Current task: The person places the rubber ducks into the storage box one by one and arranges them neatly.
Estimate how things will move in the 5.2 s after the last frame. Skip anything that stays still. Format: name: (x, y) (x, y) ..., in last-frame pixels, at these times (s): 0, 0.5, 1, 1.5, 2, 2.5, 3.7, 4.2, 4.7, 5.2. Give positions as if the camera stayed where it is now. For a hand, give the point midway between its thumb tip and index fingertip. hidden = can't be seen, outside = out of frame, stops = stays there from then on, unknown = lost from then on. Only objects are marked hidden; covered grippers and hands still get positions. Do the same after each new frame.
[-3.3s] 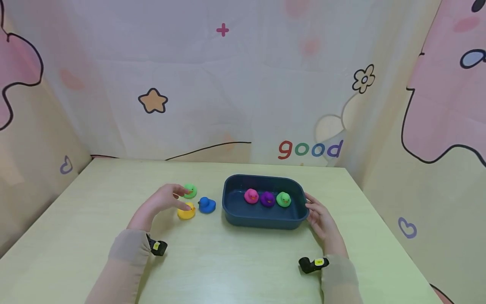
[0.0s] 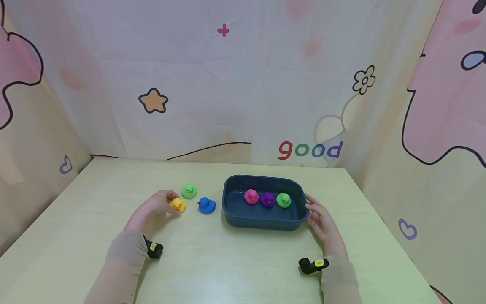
yellow rubber duck: (178, 205) (175, 201) (174, 196) (174, 195) (176, 194) (184, 189) (243, 177) (271, 188) (285, 201) (287, 208)
left hand: (187, 204) (185, 198) (185, 193) (185, 193) (186, 192) (192, 187) (248, 174) (274, 185) (288, 197) (290, 204)

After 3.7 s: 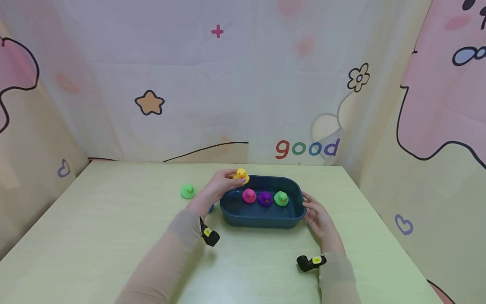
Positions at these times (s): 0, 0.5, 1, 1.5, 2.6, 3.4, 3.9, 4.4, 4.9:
yellow rubber duck: (241, 177) (268, 187) (283, 199) (284, 207) (283, 213) stops
left hand: (245, 173) (272, 184) (286, 196) (287, 202) (284, 205) (248, 179) (215, 172) (200, 176) (199, 183)

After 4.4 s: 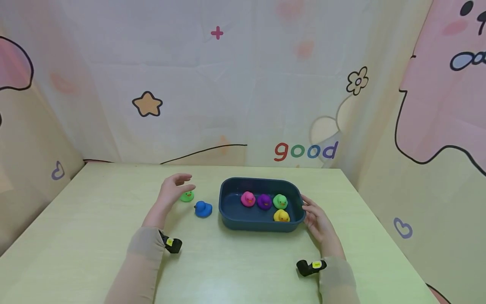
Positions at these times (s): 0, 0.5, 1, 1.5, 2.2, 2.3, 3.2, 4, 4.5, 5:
green rubber duck: (187, 195) (186, 194) (186, 193) (187, 194) (185, 189) (184, 189) (188, 190) (203, 178) (228, 176) (253, 186)
left hand: (199, 179) (197, 186) (196, 191) (196, 191) (193, 187) (193, 186) (198, 187) (212, 175) (235, 174) (258, 184)

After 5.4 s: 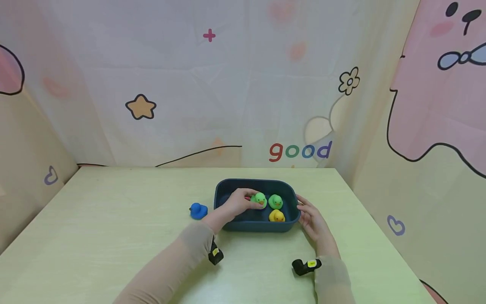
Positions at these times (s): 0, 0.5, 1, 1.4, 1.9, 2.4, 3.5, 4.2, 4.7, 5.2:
green rubber duck: (259, 200) (261, 211) (261, 215) stops
blue rubber duck: (198, 211) (198, 211) (198, 211) (198, 211) (198, 211) (198, 211) (199, 210) (198, 209) (193, 202) (192, 202)
left hand: (264, 197) (266, 207) (264, 211) (263, 210) (248, 198) (219, 188) (204, 205) (204, 204) (202, 199) (202, 198)

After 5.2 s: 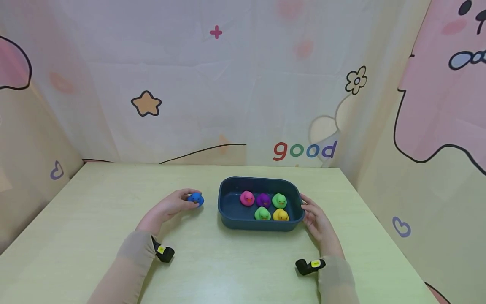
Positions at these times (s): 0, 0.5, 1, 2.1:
blue rubber duck: (196, 199) (198, 200) (197, 194) (244, 193)
left hand: (206, 196) (207, 197) (205, 190) (249, 191)

